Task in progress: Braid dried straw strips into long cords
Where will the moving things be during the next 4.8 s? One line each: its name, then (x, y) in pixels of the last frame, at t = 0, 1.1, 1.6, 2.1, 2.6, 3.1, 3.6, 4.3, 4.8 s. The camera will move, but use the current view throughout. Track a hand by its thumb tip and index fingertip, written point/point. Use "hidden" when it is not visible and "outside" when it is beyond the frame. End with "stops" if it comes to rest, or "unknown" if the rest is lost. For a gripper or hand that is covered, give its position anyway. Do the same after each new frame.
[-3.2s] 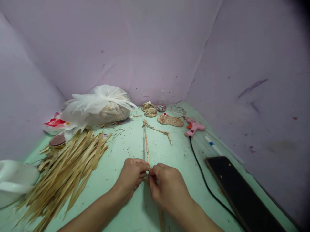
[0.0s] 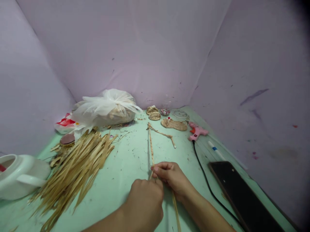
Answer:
left hand: (158, 196)/(160, 192) (152, 172)/(148, 176) (153, 172)/(151, 178) (157, 170)/(153, 176) (151, 172)/(149, 177) (150, 173)/(150, 182) (151, 170)/(151, 173) (151, 195)/(156, 184) (138, 168)/(137, 175)
right hand: (153, 168)/(153, 172) (157, 171)/(155, 174) (159, 180)/(155, 182) (161, 165)/(158, 164) (153, 171)/(156, 174) (150, 170)/(153, 174) stops

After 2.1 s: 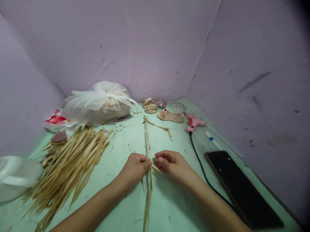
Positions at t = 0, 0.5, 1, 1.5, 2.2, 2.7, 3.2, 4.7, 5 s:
left hand: (153, 163)/(149, 169) (147, 165)/(145, 171) (146, 166)/(147, 174) (147, 163)/(147, 166) (147, 187)/(152, 177) (133, 162)/(133, 169) (97, 140)/(91, 144) (146, 166)/(147, 170) (144, 164)/(144, 170)
right hand: (158, 158)/(154, 157) (149, 164)/(153, 167) (146, 163)/(149, 167) (146, 162)/(149, 166) (147, 162)/(150, 165) (147, 162)/(150, 166) (147, 162)/(150, 168) (146, 161)/(148, 165) (146, 162)/(148, 166)

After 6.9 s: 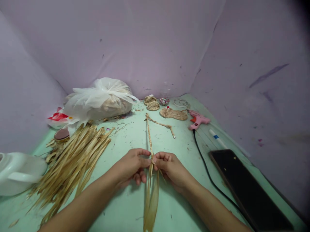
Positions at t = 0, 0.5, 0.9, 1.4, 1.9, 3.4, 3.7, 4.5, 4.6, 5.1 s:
wide dried straw strip: (154, 201) (155, 200) (155, 199) (154, 200) (153, 203) (172, 204) (170, 203) (168, 207) (169, 203) (176, 209)
left hand: (152, 161)/(151, 154) (149, 169)/(154, 170) (154, 163)/(151, 168) (150, 166)/(147, 168) (152, 167)/(150, 171) (147, 168)/(147, 172) (147, 167)/(146, 174) (152, 184)/(154, 185) (147, 163)/(149, 164) (149, 168)/(147, 172)
right hand: (151, 161)/(154, 163) (150, 161)/(153, 166) (150, 160)/(153, 165) (153, 163)/(151, 167) (158, 167)/(159, 172) (152, 165)/(153, 168) (151, 165)/(151, 168) (148, 163)/(150, 169) (148, 164)/(151, 170) (152, 166)/(150, 171)

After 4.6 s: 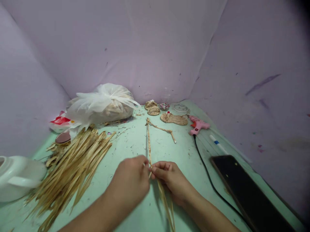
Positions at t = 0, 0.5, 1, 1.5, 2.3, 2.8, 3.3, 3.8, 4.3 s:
wide dried straw strip: (171, 211) (178, 218) (168, 214) (159, 213) (145, 210) (144, 204) stops
left hand: (149, 168)/(151, 169) (150, 174)/(149, 178) (149, 176)/(147, 178) (151, 177)/(151, 179) (148, 176)/(145, 184) (97, 137)/(97, 140) (105, 145)/(105, 147) (98, 135)/(96, 136) (122, 131)/(124, 131)
right hand: (149, 169)/(153, 176) (154, 172)/(151, 177) (157, 179)/(156, 187) (151, 180)/(156, 191) (153, 174)/(155, 178) (149, 173)/(154, 180) stops

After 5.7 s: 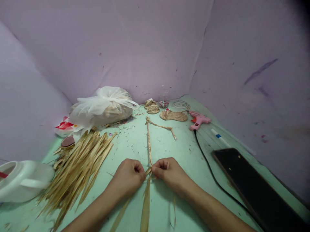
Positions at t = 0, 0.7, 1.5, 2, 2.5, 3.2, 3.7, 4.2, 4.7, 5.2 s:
wide dried straw strip: (146, 208) (146, 212) (146, 213) (147, 207) (141, 218) (143, 212) (144, 213) (147, 208) (143, 210) (145, 228)
narrow dried straw strip: (122, 211) (145, 176) (155, 208) (164, 196) (167, 204) (169, 209) hidden hidden hidden (186, 220)
left hand: (143, 175)/(143, 180) (147, 181)/(147, 182) (160, 170)/(146, 186) (157, 172)/(149, 170) (154, 169)/(150, 170) (152, 171)/(150, 176) (151, 175)/(152, 179) (154, 173)/(151, 177) (153, 173)/(152, 179) (145, 178)/(146, 187)
right hand: (153, 171)/(153, 175) (153, 171)/(154, 176) (150, 168)/(150, 170) (149, 165)/(153, 171) (149, 167)/(152, 174) (151, 168)/(153, 176) (155, 177)/(156, 185) (155, 189)/(150, 189) (148, 171)/(149, 178) (151, 173)/(150, 177)

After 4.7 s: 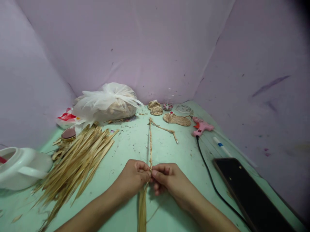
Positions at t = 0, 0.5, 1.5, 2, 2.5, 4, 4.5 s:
wide dried straw strip: (142, 210) (143, 229) (155, 219) (155, 220) outside hidden hidden
narrow dried straw strip: hidden (185, 225) (186, 224) hidden hidden (172, 223) (170, 225)
left hand: (154, 175)/(153, 180) (145, 178)/(145, 188) (152, 179)/(151, 185) (149, 178)/(146, 184) (153, 176)/(151, 185) (143, 200)/(148, 187) (155, 209)/(152, 208)
right hand: (149, 172)/(150, 178) (152, 174)/(151, 178) (151, 175)/(150, 176) (160, 179)/(155, 182) (152, 199)/(146, 190) (148, 175)/(147, 179) (146, 174)/(148, 180)

